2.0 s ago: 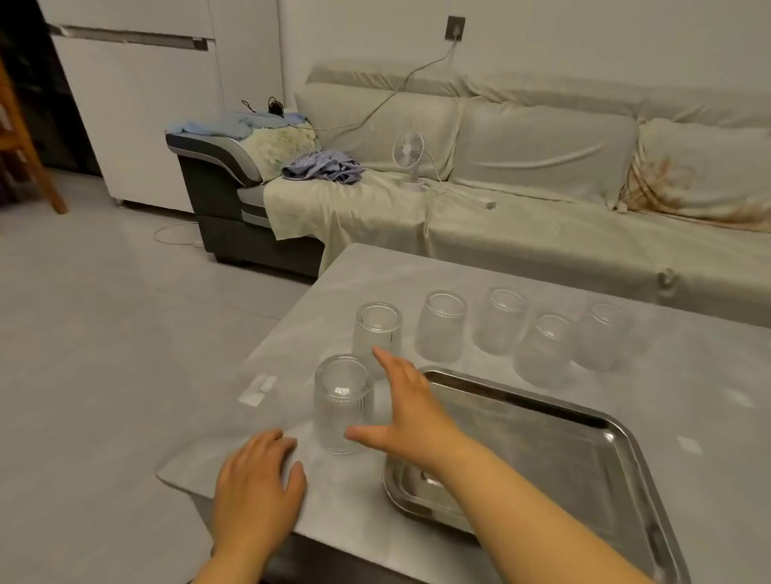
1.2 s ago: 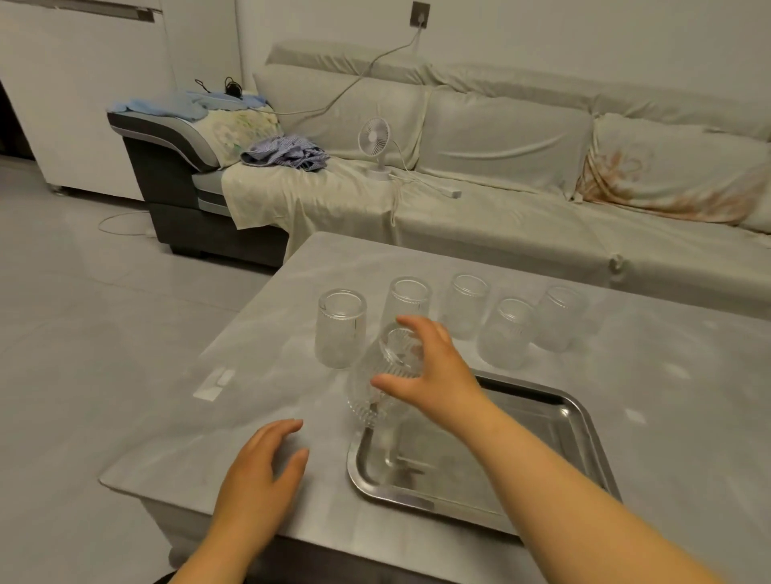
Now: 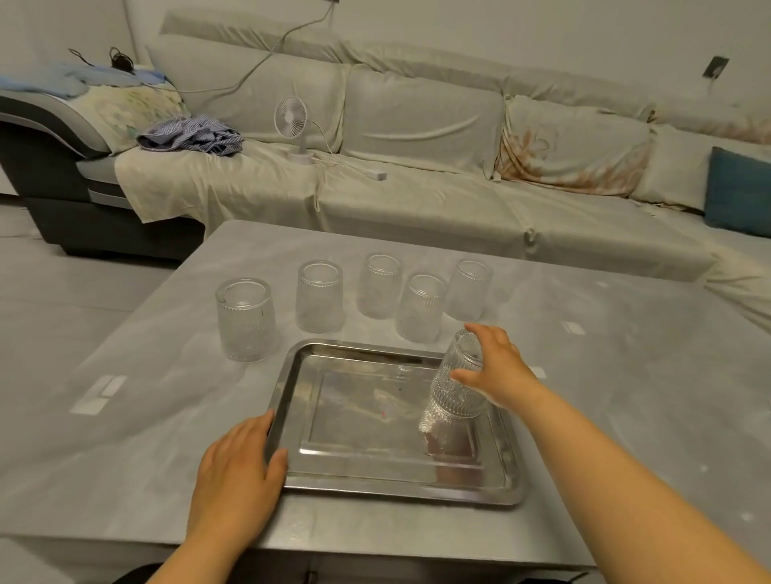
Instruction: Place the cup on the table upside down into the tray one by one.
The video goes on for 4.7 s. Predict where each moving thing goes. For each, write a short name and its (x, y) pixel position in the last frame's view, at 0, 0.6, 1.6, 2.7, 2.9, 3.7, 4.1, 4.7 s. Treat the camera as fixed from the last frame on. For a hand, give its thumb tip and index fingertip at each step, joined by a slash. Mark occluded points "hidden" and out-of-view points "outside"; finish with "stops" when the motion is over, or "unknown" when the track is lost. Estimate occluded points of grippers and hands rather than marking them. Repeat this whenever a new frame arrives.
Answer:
clear ribbed glass cup: (246, 319) (246, 319) (271, 311) (477, 431) stops
clear ribbed glass cup: (420, 307) (420, 307) (420, 307) (420, 307) (420, 307) (416, 308) (398, 317) (387, 366)
left hand: (285, 442)/(273, 403) (195, 448)/(204, 434) (213, 439)/(214, 421) (290, 457)/(277, 424) (285, 441)/(273, 412) (287, 430)/(271, 395) (285, 435)/(273, 402) (286, 438)/(277, 405)
right hand: (446, 369)/(461, 319) (336, 327)/(338, 295) (251, 306)/(277, 248) (461, 373)/(462, 341) (428, 332)/(427, 303) (403, 299)/(425, 270) (388, 309)/(407, 266) (373, 365)/(379, 310)

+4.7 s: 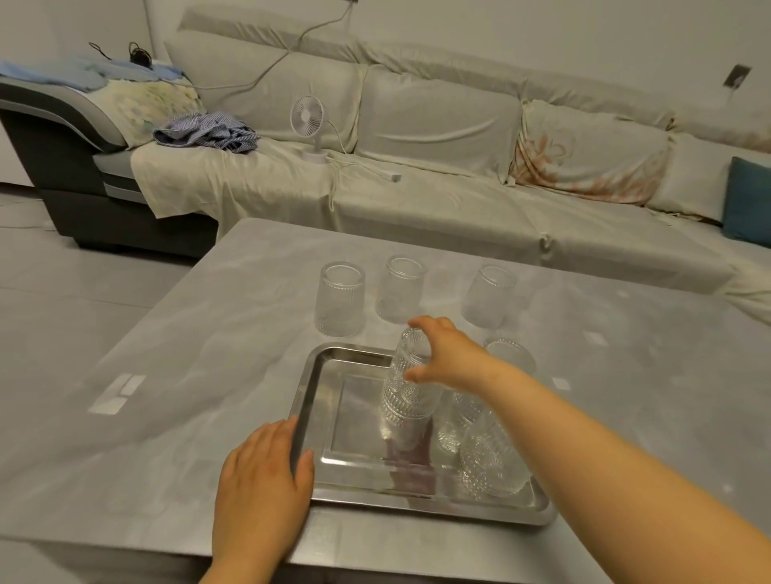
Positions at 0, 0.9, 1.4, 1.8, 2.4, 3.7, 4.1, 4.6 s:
clear ribbed glass cup: (400, 289) (398, 290) (410, 269) (414, 345) (412, 438) stops
clear ribbed glass cup: (489, 296) (489, 296) (489, 296) (489, 296) (489, 296) (485, 296) (485, 298) (420, 270)
left hand: (309, 446)/(300, 412) (307, 432)/(286, 393) (307, 433)/(288, 397) (302, 440)/(291, 415) (304, 443)/(293, 419) (300, 403)/(295, 383) (302, 400)/(296, 381) (293, 411)/(292, 384)
right hand: (399, 373)/(404, 316) (382, 284)/(404, 255) (398, 261)/(426, 227) (410, 347)/(407, 266) (400, 450)/(394, 371) (474, 296)/(490, 260) (475, 292)/(492, 262) (413, 272)/(423, 221)

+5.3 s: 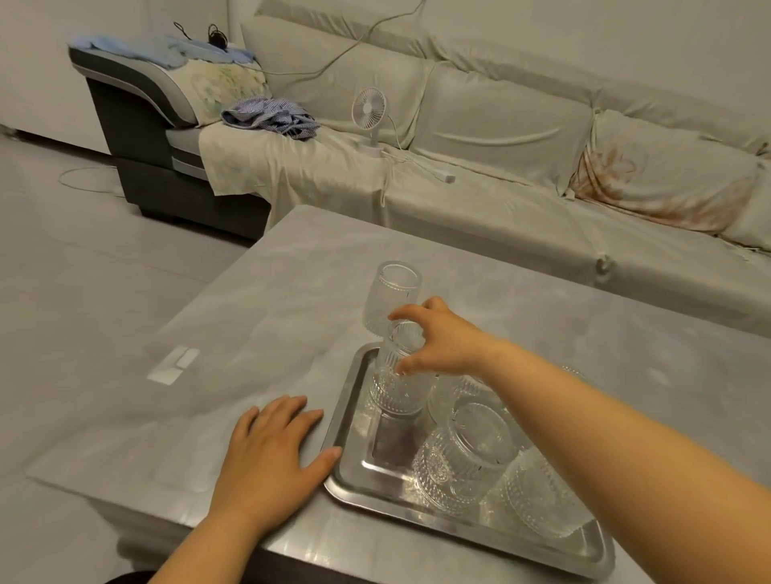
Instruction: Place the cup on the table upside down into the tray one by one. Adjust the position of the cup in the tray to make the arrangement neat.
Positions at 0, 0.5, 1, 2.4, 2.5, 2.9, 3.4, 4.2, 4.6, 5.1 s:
clear ribbed glass cup: (548, 494) (548, 494) (548, 494) (548, 494) (548, 494) (548, 494) (548, 494) (571, 481) stops
clear ribbed glass cup: (392, 296) (392, 296) (386, 301) (387, 445) (388, 446) (396, 446) (407, 446) (433, 445) stops
clear ribbed glass cup: (404, 368) (408, 361) (408, 361) (408, 361) (408, 361) (408, 361) (408, 361) (408, 361) (408, 361) (436, 366)
left hand: (338, 436)/(326, 392) (338, 436)/(324, 393) (323, 434)/(322, 390) (309, 420)/(309, 392) (310, 420)/(310, 392) (309, 421)/(310, 391) (415, 482)/(377, 395) (446, 471)/(407, 387) (370, 378)/(344, 339) (413, 344)/(407, 327)
right hand: (390, 367)/(383, 310) (381, 338)/(395, 277) (369, 290)/(392, 255) (378, 456)/(364, 370) (376, 454)/(365, 368) (385, 444)/(390, 357) (638, 497)/(628, 471) (625, 472)/(589, 450) stops

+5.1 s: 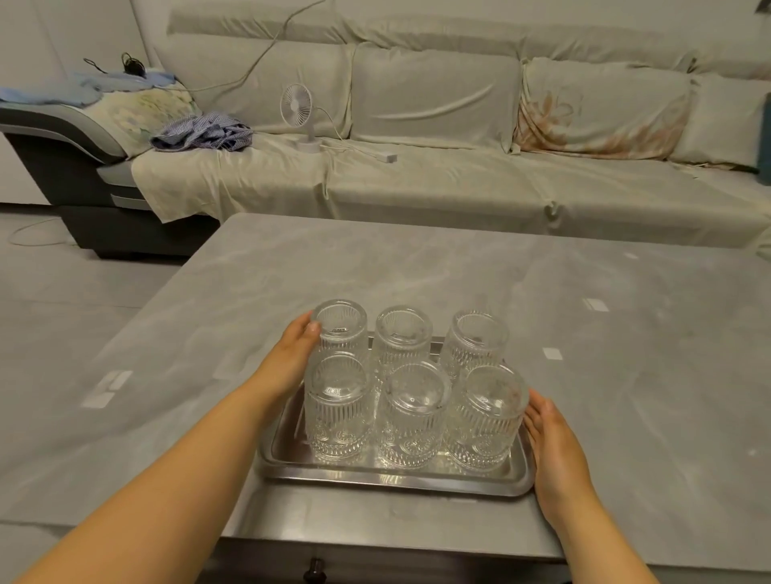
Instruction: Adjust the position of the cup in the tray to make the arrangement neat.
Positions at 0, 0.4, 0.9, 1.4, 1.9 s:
clear ribbed glass cup: (337, 335) (351, 334) (387, 325) stops
left hand: (319, 319)/(320, 306) (333, 322)/(337, 313) (445, 339)/(437, 292) (488, 322)/(478, 311) (444, 286)/(449, 275)

